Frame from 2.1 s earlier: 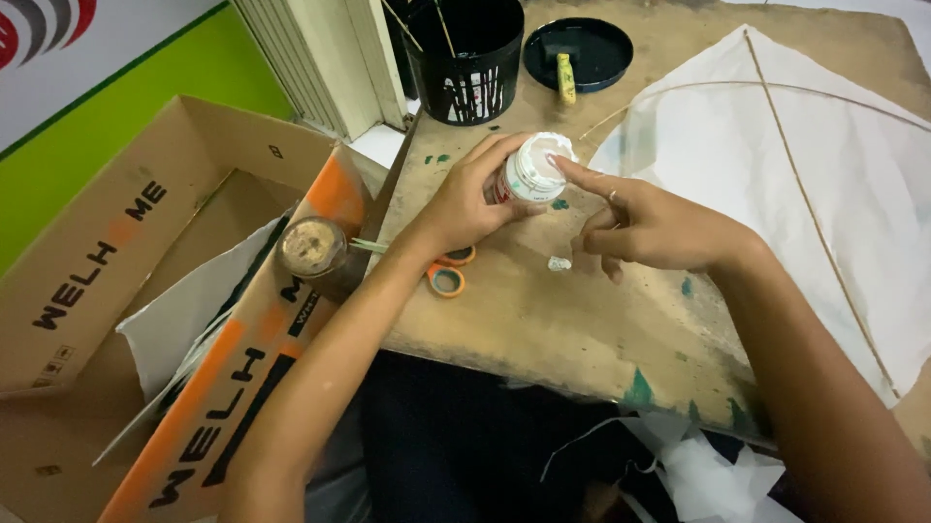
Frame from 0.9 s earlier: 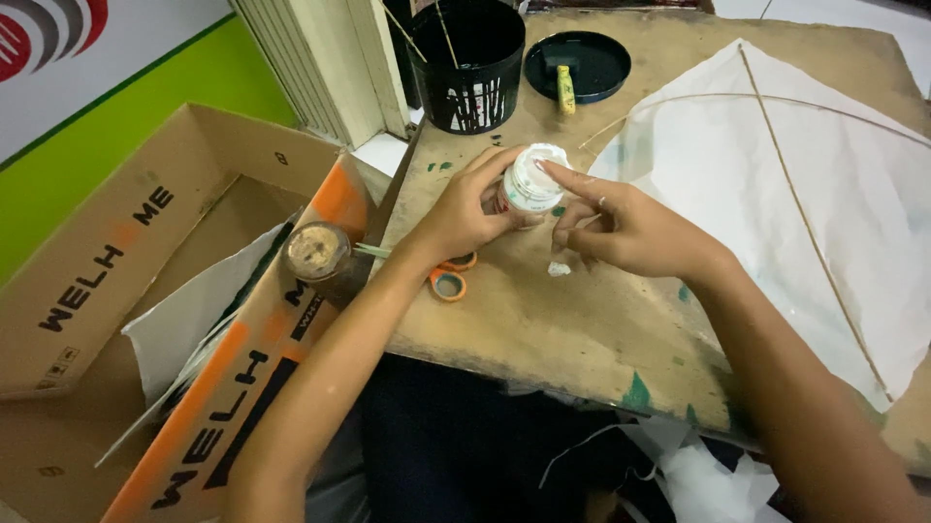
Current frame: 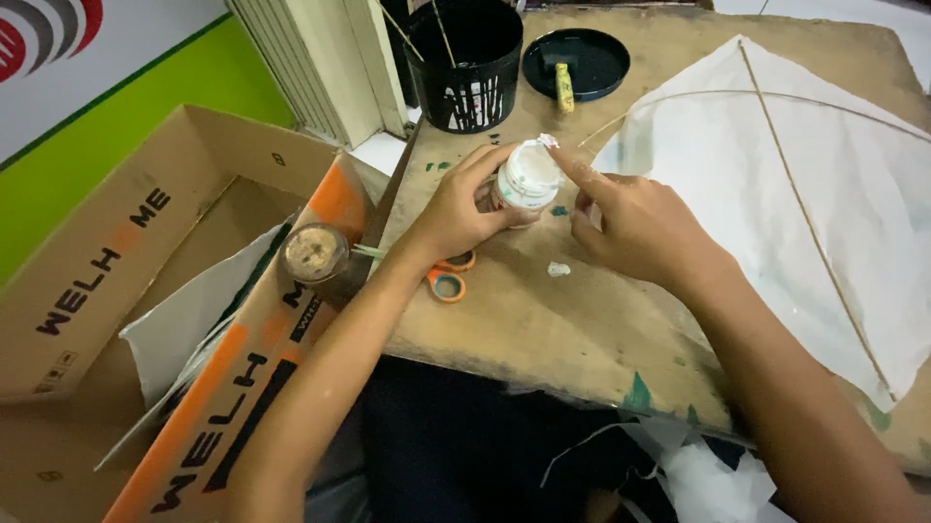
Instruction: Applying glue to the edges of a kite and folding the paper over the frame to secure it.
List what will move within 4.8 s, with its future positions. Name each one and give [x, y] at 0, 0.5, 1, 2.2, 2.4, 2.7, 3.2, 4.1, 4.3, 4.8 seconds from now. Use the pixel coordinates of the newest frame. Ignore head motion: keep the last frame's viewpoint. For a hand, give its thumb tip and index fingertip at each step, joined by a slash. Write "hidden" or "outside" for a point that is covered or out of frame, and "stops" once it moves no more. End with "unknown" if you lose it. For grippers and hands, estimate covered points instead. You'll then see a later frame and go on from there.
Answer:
white glue jar: [527, 180] [528, 181] [508, 173] [521, 179] [521, 179] [524, 178] [517, 175] stops
left hand: [541, 215]/[528, 144] [542, 220]/[529, 146] [518, 194]/[503, 131] [534, 214]/[529, 146] [534, 216]/[530, 147] [537, 216]/[532, 143] [536, 212]/[486, 98] [701, 243]/[733, 211] [728, 278]/[766, 253] [722, 269]/[752, 237]
right hand: [580, 220]/[554, 144] [574, 227]/[547, 155] [593, 214]/[560, 176] [582, 234]/[548, 205] [582, 224]/[554, 179] [578, 234]/[546, 195] [626, 202]/[598, 120] [813, 341]/[794, 293] [816, 343]/[790, 307] [830, 377]/[771, 319]

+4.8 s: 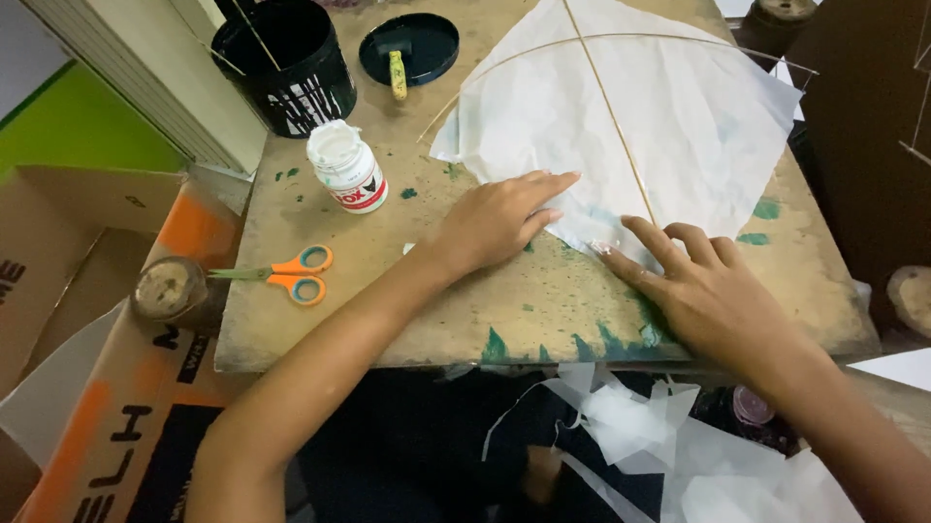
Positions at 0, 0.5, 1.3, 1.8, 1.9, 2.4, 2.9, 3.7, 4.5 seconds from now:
white paper kite with bamboo frame: [617, 123] [618, 126] [616, 130] [617, 128] [617, 127] [616, 131] [616, 130] [600, 124] [583, 114]
left hand: [554, 212]/[576, 177] [548, 209]/[572, 178] [546, 202]/[568, 172] [577, 198]/[571, 172] [581, 199]/[569, 171] [581, 208]/[573, 184] [562, 185]/[571, 159] [426, 180]/[419, 144] [433, 191]/[435, 179]
right hand: [664, 287]/[606, 248] [693, 331]/[639, 255] [747, 334]/[671, 272] [741, 329]/[648, 275] [766, 333]/[661, 282] [745, 328]/[677, 273] [735, 383]/[696, 285] [488, 220]/[454, 167] [483, 229]/[453, 190]

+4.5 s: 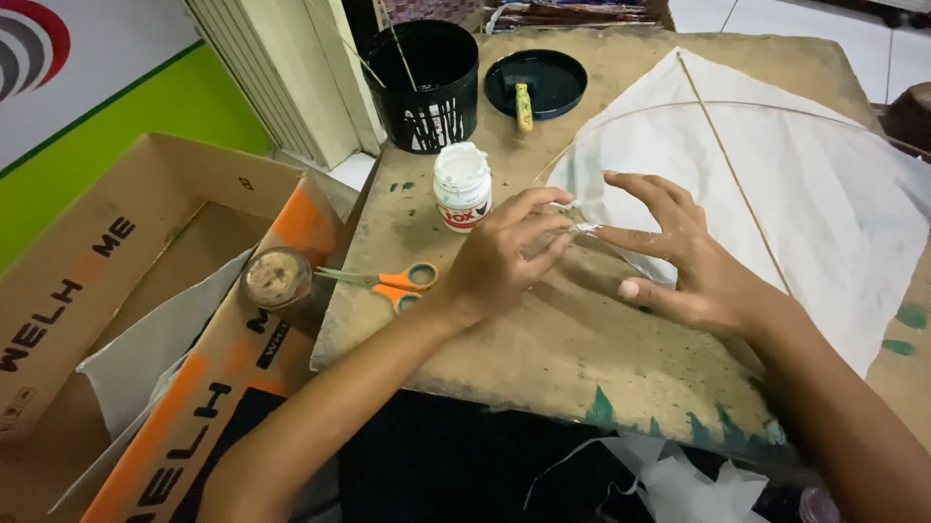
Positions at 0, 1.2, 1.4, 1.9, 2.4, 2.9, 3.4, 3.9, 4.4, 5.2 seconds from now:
white glue jar: [463, 187] [463, 187] [463, 187] [463, 187] [463, 187] [473, 190] [550, 203] [576, 229] [578, 238] [546, 199]
left hand: [568, 238]/[569, 226] [532, 196]/[536, 188] [500, 161]/[478, 157] [472, 190]/[457, 167] [476, 175]/[459, 185] [492, 217]/[461, 149] [560, 246]/[566, 159] [573, 263]/[593, 186] [567, 263]/[592, 194] [564, 239]/[545, 143]
right hand: [618, 287]/[585, 239] [642, 279]/[603, 225] [633, 281]/[597, 232] [619, 286]/[588, 238] [612, 301]/[581, 244] [620, 278]/[596, 221] [628, 276]/[602, 218] [610, 277]/[594, 238] [615, 296]/[605, 270] [632, 280]/[602, 223]

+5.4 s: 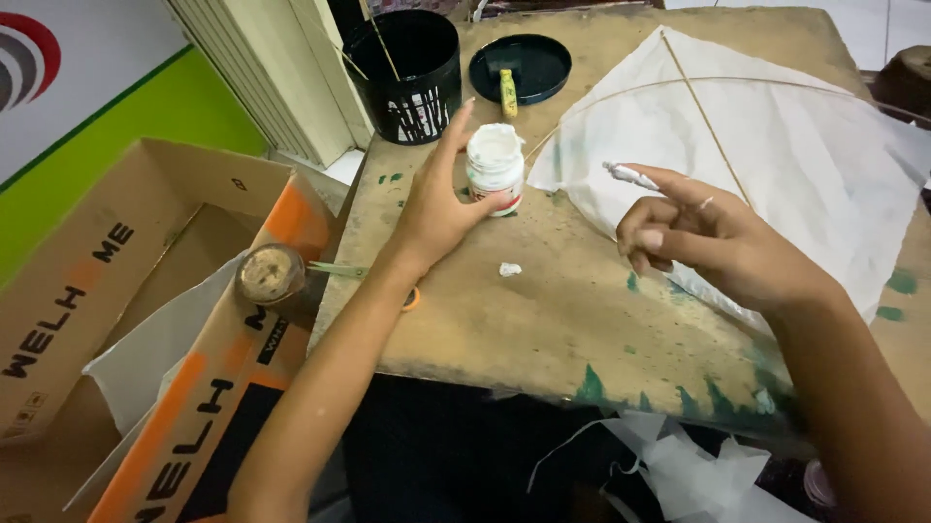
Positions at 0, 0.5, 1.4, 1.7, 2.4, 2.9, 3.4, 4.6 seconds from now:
white glue jar: [495, 170] [470, 170] stops
white paper kite with bamboo frame: [730, 167] [730, 167] [728, 174] [729, 177] [728, 178] [731, 165] [714, 156] [723, 148]
left hand: [509, 199]/[473, 101] [584, 216]/[599, 183] [688, 281]/[753, 247] [662, 265]/[722, 238] [672, 243]/[709, 202] [540, 192]/[574, 150] [533, 200]/[539, 152] [574, 203]/[526, 109]
right hand: [644, 239]/[611, 171] [746, 291]/[720, 224] outside/[923, 264] [914, 333]/[921, 266] [837, 341]/[844, 281] [893, 305]/[901, 245] [836, 294]/[845, 231] [702, 218]/[718, 144]

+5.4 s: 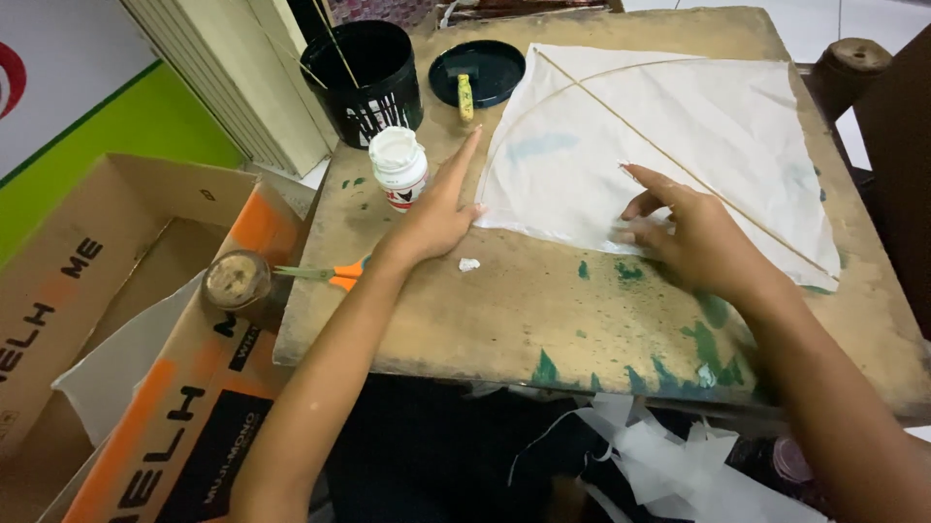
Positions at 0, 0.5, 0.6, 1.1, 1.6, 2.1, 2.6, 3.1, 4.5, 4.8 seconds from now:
left hand: [482, 207]/[476, 126] [501, 221]/[523, 190] [501, 227]/[523, 197] [485, 228]/[507, 201] [501, 235]/[513, 196] [489, 215]/[513, 194] [525, 230]/[527, 187] [523, 224]/[530, 187] [521, 204]/[551, 189] [529, 219]/[561, 198]
right hand: [632, 228]/[624, 167] [626, 241]/[625, 168] [625, 240]/[626, 170] [637, 241]/[632, 170] [628, 233]/[622, 175] [626, 234]/[623, 176] [634, 237]/[625, 176] [634, 238]/[628, 178] [674, 269]/[660, 205] [700, 288]/[687, 225]

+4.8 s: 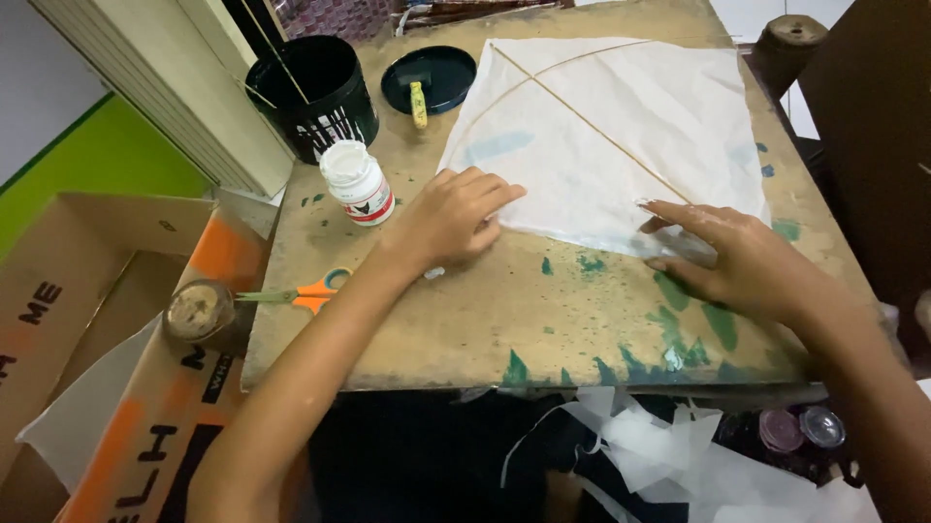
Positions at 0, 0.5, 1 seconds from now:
left hand: [489, 219]/[518, 195] [511, 230]/[519, 199] [498, 212]/[519, 194]
right hand: [659, 272]/[641, 211] [666, 240]/[653, 190] [661, 241]/[658, 185]

